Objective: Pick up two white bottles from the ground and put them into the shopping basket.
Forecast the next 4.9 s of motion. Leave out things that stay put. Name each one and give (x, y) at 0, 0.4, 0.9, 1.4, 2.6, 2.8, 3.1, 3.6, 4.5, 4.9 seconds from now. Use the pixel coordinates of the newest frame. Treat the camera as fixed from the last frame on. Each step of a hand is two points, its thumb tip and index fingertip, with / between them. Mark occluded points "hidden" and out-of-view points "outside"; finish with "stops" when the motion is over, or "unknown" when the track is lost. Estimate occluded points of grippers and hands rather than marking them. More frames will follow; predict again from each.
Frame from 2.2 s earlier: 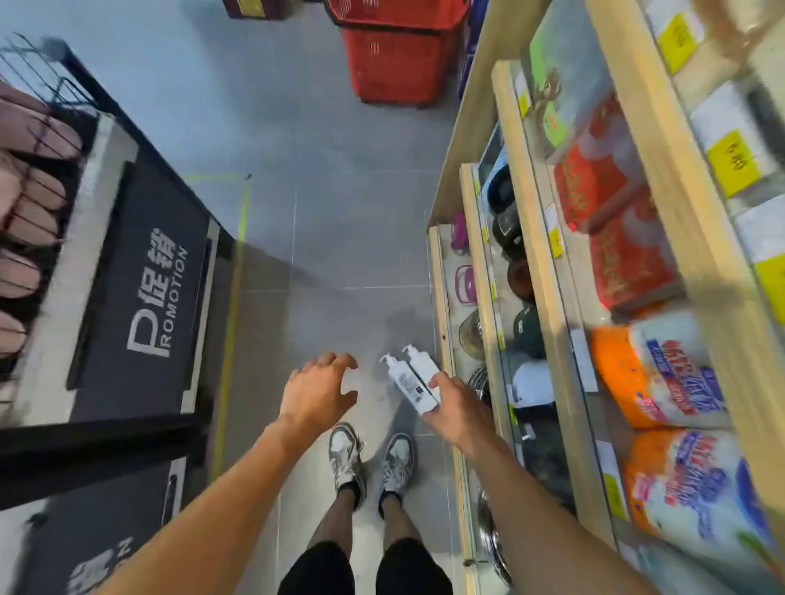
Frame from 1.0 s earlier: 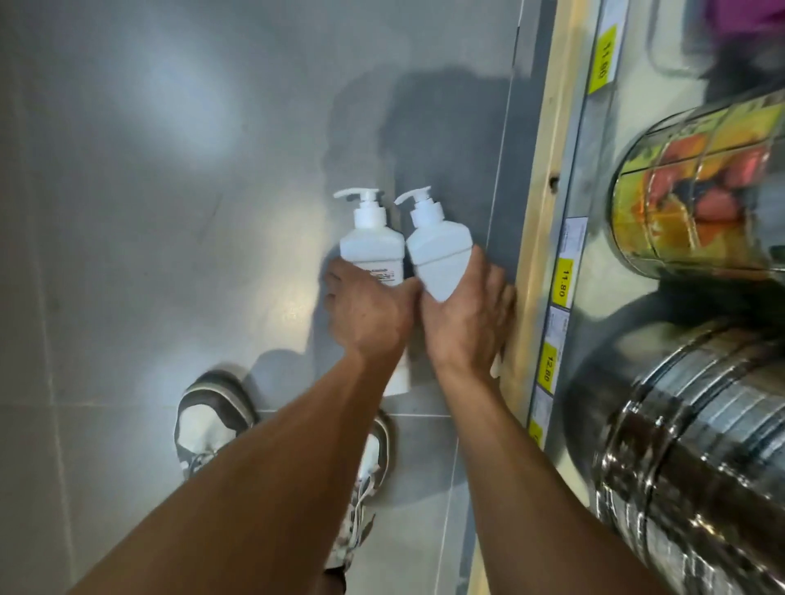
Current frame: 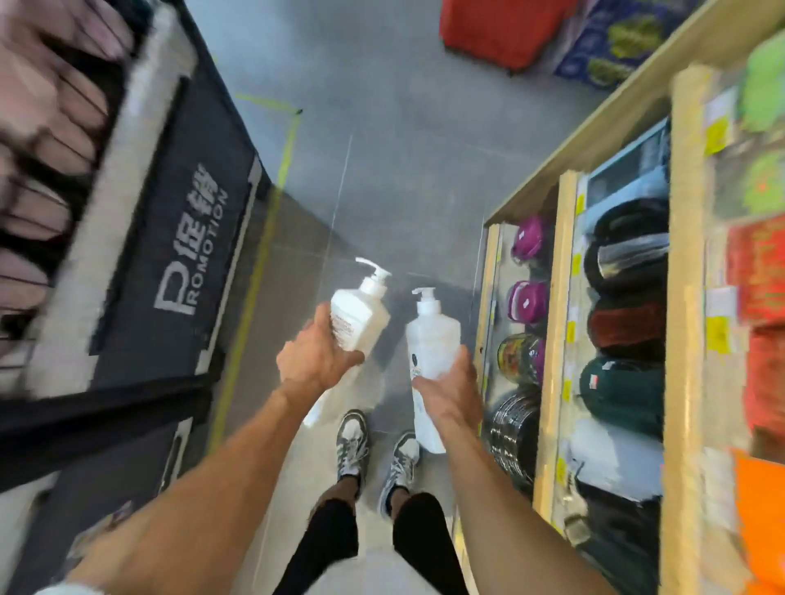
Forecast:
white pump bottle: (345, 345) (135, 401) outside hidden hidden hidden hidden hidden hidden hidden
white pump bottle: (433, 374) (350, 325) (83, 406) outside hidden hidden hidden hidden hidden hidden
left hand: (363, 352)/(331, 310) (167, 391)/(72, 331) outside unknown
right hand: (411, 378)/(451, 350) (318, 350)/(353, 286) (72, 445)/(28, 358) outside unknown

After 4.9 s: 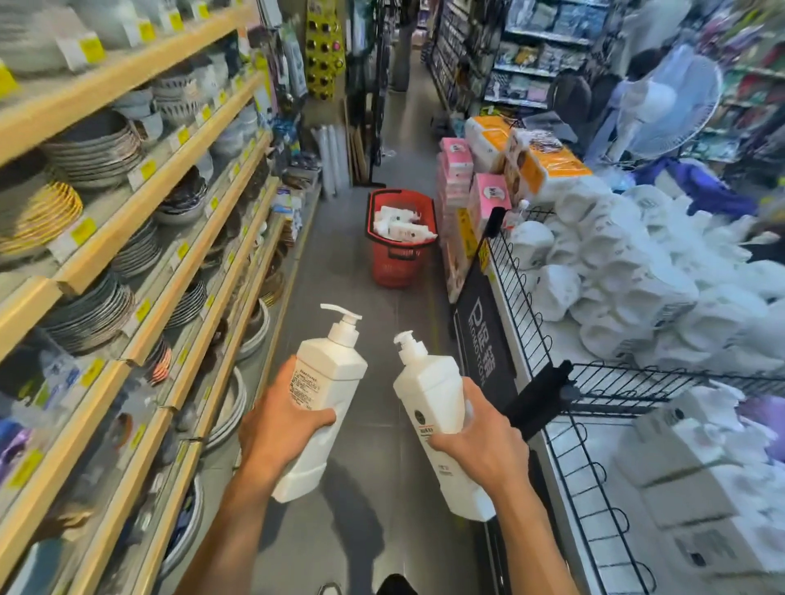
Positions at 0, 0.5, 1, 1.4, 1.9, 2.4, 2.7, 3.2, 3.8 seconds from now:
white pump bottle: (315, 411) (347, 298) (346, 254) (345, 207) (371, 174) (367, 154) (358, 135) (357, 120) (374, 106)
white pump bottle: (443, 429) (441, 316) (435, 259) (421, 217) (429, 189) (422, 166) (411, 153) (403, 139) (411, 128)
left hand: (334, 417)/(309, 368) (362, 301)/(342, 271) (359, 254)/(340, 229) (358, 204)/(341, 189) (380, 175)/(368, 160) (374, 157)/(365, 141) (366, 137)/(357, 124) (365, 119)/(356, 112) (382, 105)/(374, 98)
right hand: (432, 438)/(453, 393) (430, 319)/(443, 288) (425, 260)/(438, 238) (411, 218)/(428, 200) (421, 188)/(437, 175) (415, 164)/(428, 153) (403, 150)/(418, 140) (395, 137)/(410, 128) (406, 124)/(421, 118)

